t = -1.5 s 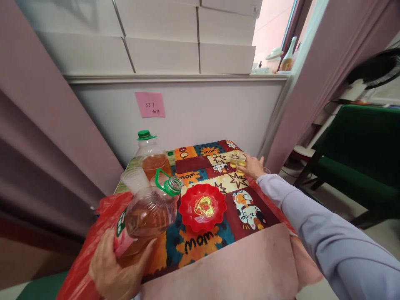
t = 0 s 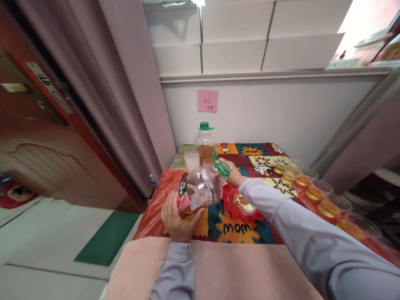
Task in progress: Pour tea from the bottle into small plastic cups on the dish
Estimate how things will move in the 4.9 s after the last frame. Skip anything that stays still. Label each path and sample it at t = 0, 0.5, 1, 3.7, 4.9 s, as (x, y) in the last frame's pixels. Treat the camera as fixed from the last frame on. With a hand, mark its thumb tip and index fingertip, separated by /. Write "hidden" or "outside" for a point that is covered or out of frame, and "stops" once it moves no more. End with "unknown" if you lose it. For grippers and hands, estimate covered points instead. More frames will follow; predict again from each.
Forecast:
small clear plastic cup: (220, 166) (238, 169) (245, 191) (252, 186) (252, 186)
left hand: (200, 206)/(177, 194) (202, 205)/(177, 193) (203, 205)/(179, 192) (177, 198)/(172, 188) (177, 195)/(173, 187)
right hand: (214, 169)/(212, 169) (242, 173)/(240, 176) (250, 195)/(244, 192) (234, 185)/(227, 176) (236, 185)/(226, 178)

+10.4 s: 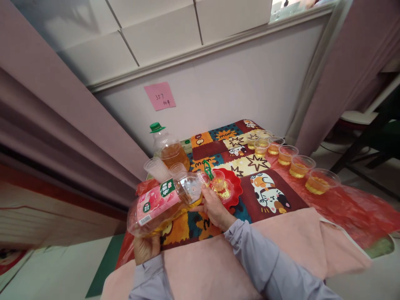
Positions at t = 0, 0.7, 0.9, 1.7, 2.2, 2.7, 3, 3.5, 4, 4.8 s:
large clear tea bottle with pink label: (166, 198) (166, 199) (166, 198) (167, 199) (170, 200) (173, 203) (172, 203) (171, 201) (168, 198) (167, 197)
right hand: (200, 184)/(194, 186) (200, 183)/(193, 185) (200, 183)/(193, 186) (200, 183)/(193, 185) (199, 187)/(197, 177) (195, 192)/(198, 179) (193, 196)/(197, 180) (191, 202)/(192, 182) (209, 177)/(213, 167) (213, 180)/(216, 165)

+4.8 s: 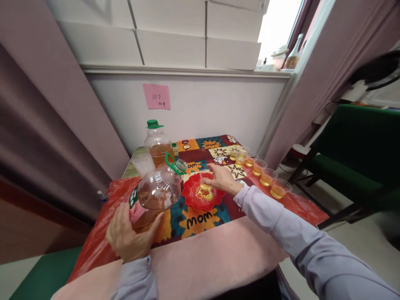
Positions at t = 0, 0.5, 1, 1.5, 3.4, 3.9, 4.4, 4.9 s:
small clear plastic cup: (207, 181) (244, 163) (247, 165) (247, 166) stops
small clear plastic cup: hidden hidden hidden hidden (175, 168) (200, 177) (204, 185) (205, 185)
left hand: (161, 211)/(127, 204) (160, 211)/(125, 204) (159, 210)/(125, 203) (159, 211)/(124, 204) (159, 214)/(120, 212) (159, 214)/(122, 210) (160, 213)/(124, 209) (160, 214)/(126, 208)
right hand: (202, 181)/(205, 168) (243, 166)/(245, 153) (243, 169)/(247, 158) (244, 167)/(248, 160) (169, 170)/(169, 171) (204, 180)/(202, 183) (208, 187)/(203, 183) (205, 190)/(207, 175)

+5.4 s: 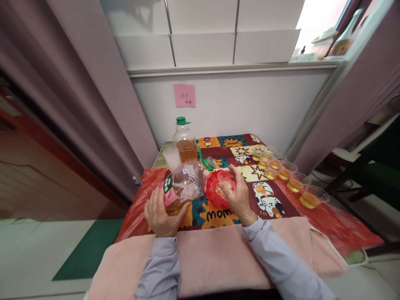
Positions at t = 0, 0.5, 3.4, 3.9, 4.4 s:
left hand: (187, 201)/(161, 190) (193, 205)/(171, 190) (153, 193)/(157, 185) unknown
right hand: (218, 183)/(229, 165) (208, 184)/(207, 172) (212, 178)/(205, 175) (214, 177)/(205, 178) (215, 177)/(205, 179)

